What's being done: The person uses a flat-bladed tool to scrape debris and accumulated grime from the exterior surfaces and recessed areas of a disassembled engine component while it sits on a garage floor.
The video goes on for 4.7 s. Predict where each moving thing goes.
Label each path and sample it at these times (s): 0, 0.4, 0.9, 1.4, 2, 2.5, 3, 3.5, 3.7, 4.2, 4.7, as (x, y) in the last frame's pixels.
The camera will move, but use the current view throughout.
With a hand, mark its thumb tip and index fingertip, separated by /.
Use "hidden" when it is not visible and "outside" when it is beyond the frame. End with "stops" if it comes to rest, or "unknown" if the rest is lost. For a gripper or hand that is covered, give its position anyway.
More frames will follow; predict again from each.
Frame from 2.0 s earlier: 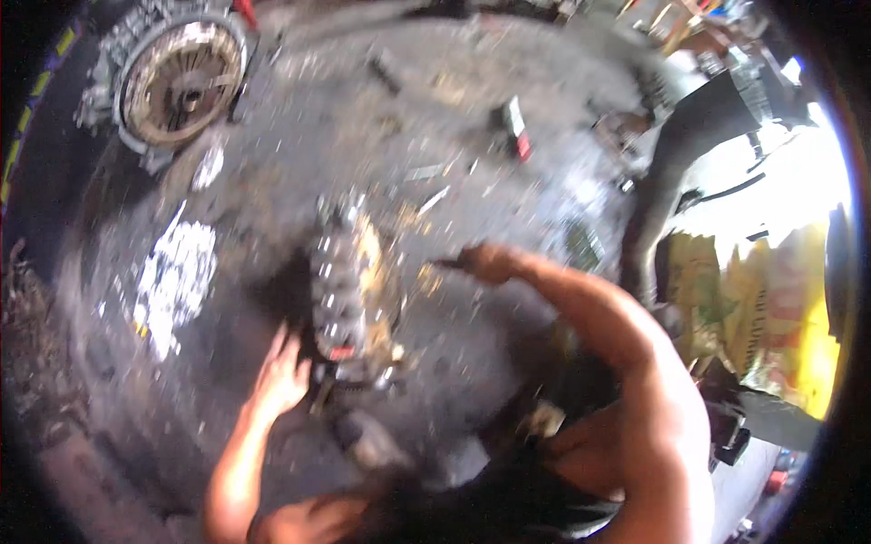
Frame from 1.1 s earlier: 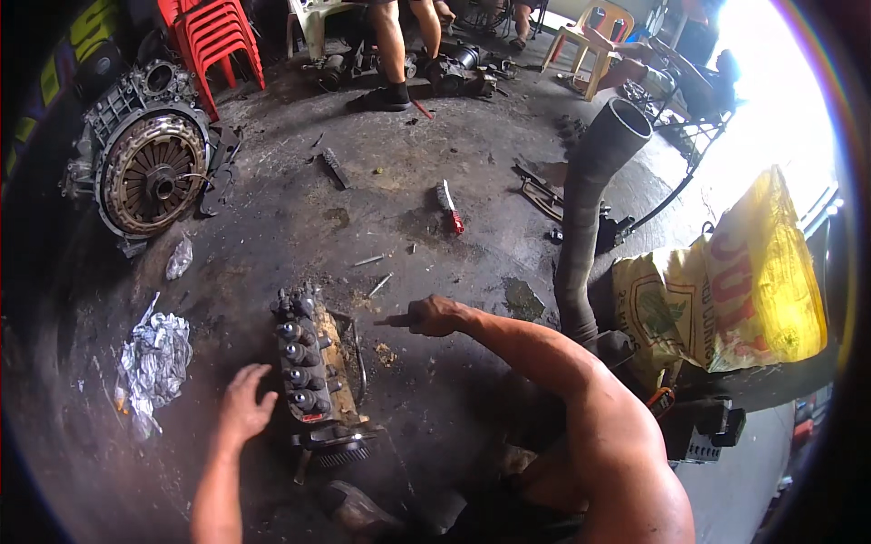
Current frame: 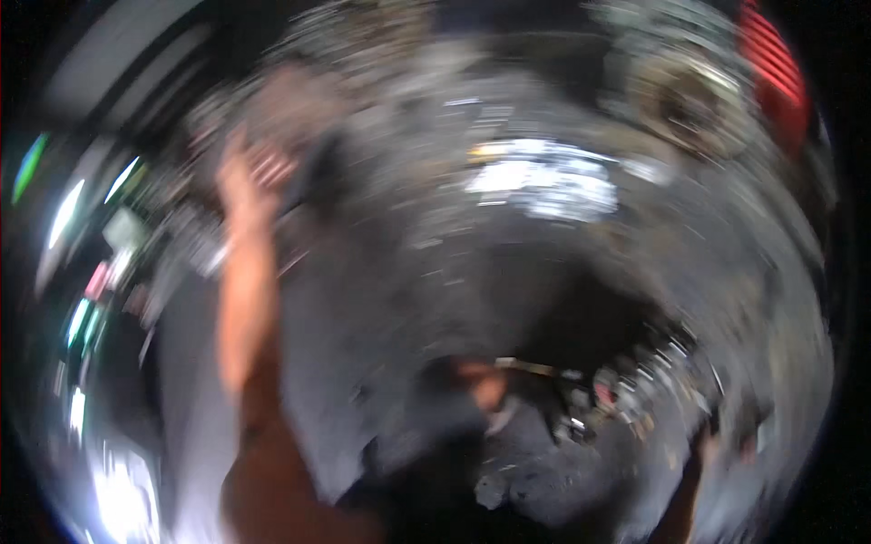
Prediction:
red and black utility knife: (712, 423) (691, 392) (697, 382) (604, 309) (525, 371) (550, 370) (536, 402) (550, 377) (538, 413) (545, 383) (545, 394)
grimy metal fuel injection pump with gear: (633, 388) (633, 388) (633, 388) (633, 388) (633, 388) (613, 368) stops
left hand: (232, 124)/(268, 129) (496, 347)/(497, 341) (523, 347)/(525, 343) (618, 280)/(625, 271) (521, 378)/(534, 362) (548, 377)/(565, 366) (531, 400)/(555, 391) (541, 387)/(561, 375) (533, 408)/(560, 400) (535, 390)/(558, 376) (536, 402)/(557, 390)
right hand: (687, 411)/(691, 408) (681, 395)/(686, 399) (687, 391)/(687, 382) (590, 358)/(634, 310) (638, 353)/(664, 321) (629, 331)/(640, 312) (626, 330)/(640, 315) (627, 329)/(642, 313) (624, 330)/(637, 315) stops

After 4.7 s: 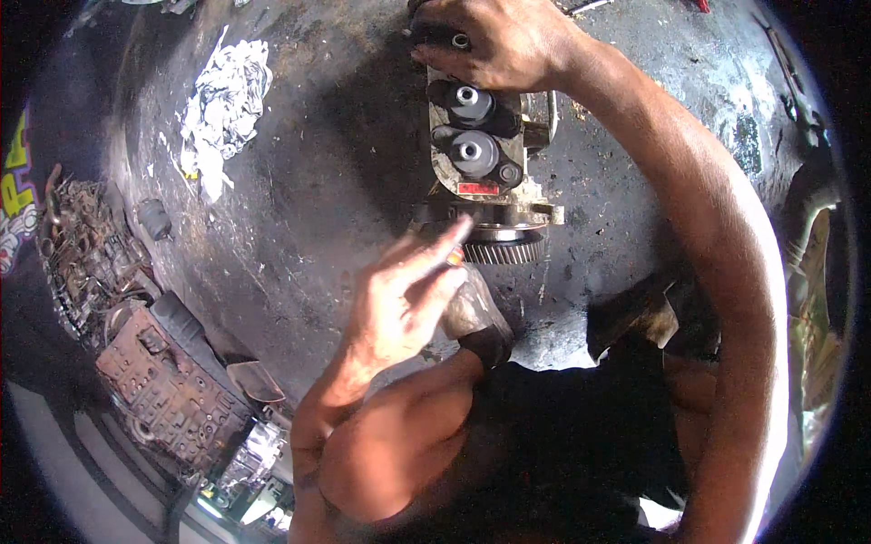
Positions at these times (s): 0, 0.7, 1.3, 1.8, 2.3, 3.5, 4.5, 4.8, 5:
red and black utility knife: (453, 252) (443, 241) (473, 271) (481, 276) (504, 281) (514, 201) (592, 134) (567, 168) (552, 146)
grimy metal fuel injection pump with gear: (482, 122) (479, 122) (481, 121) (484, 116) (478, 115) (546, 82) (507, 96) (501, 108) (461, 98)
left hand: (456, 273)/(460, 225) (456, 269)/(460, 214) (462, 275)/(476, 227) (486, 288)/(503, 242) (501, 281)/(515, 240) (561, 244)/(552, 151) (492, 92)/(485, 21) (484, 117)/(476, 77) (443, 114)/(394, 64)
right hand: (432, 57)/(425, 25) (430, 55)/(425, 22) (430, 55)/(415, 13) (432, 54)/(433, 20) (433, 51)/(428, 17) (609, 244)/(589, 131) (596, 151)/(583, 149) (574, 190)/(573, 169) (556, 166)/(557, 152)

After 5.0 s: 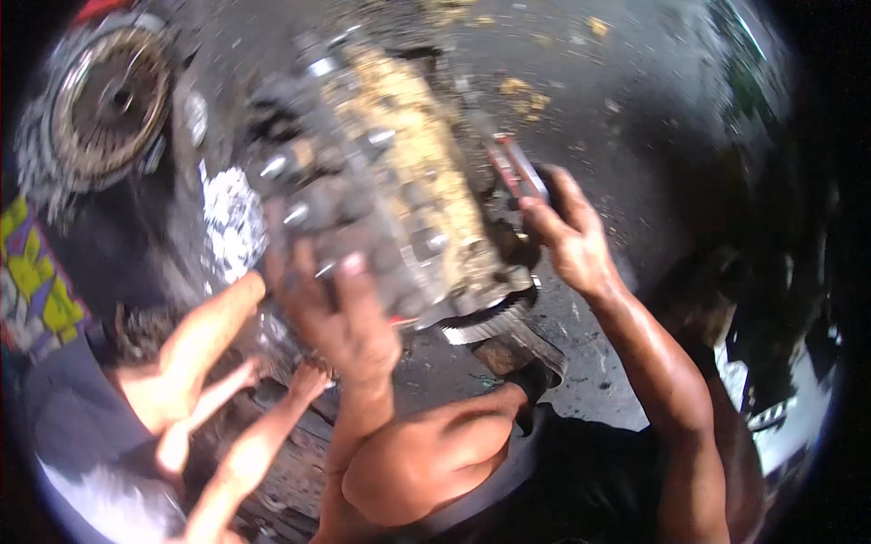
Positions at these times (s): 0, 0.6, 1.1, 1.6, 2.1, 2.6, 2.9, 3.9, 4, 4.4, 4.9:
red and black utility knife: (517, 170) (505, 167) (494, 165) (457, 183) (414, 241) (383, 200) (378, 196) (532, 57) (553, 54) (460, 54) (357, 172)
grimy metal fuel injection pump with gear: (381, 197) (367, 180) (331, 226) (356, 216) (355, 208) (357, 208) (359, 208) (363, 211) (370, 203) (367, 207) (354, 216)
left hand: (349, 256)/(293, 222) (498, 228)/(371, 164) (339, 262)/(284, 214) (317, 259)/(271, 208) (300, 275)/(261, 245) (297, 276)/(261, 240) (301, 283)/(266, 255) (273, 268)/(247, 258) (278, 265)/(252, 256) stops
right hand: (527, 196)/(529, 170) (595, 179)/(594, 137) (491, 205)/(502, 161) (452, 222)/(466, 177) (433, 269)/(433, 208) (407, 222)/(396, 170) (404, 223)/(397, 176) (512, 84)/(519, 47) (531, 72)/(536, 39) (500, 114)/(476, 57) (410, 217)/(370, 169)

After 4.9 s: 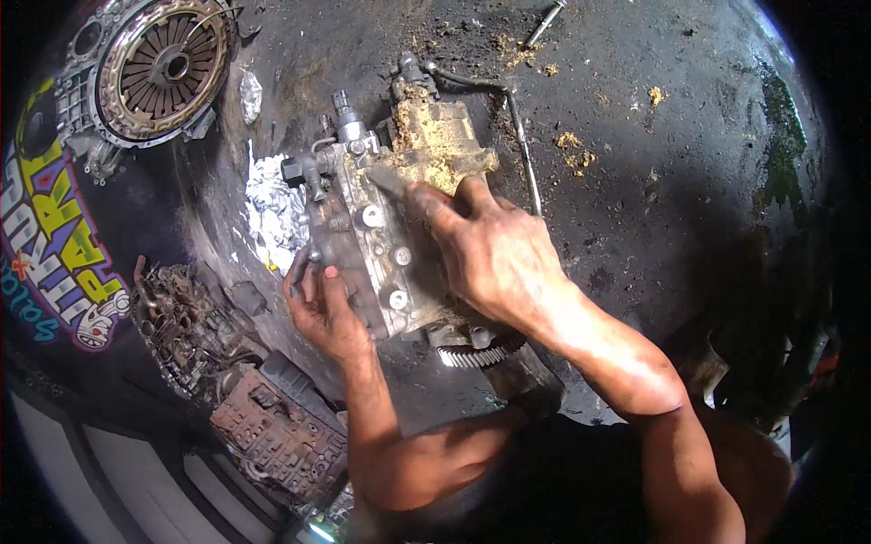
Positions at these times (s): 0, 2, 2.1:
red and black utility knife: (415, 199) (401, 175) (409, 176)
right hand: (456, 248)/(427, 198) (415, 227)/(420, 178) (420, 231)/(421, 174)

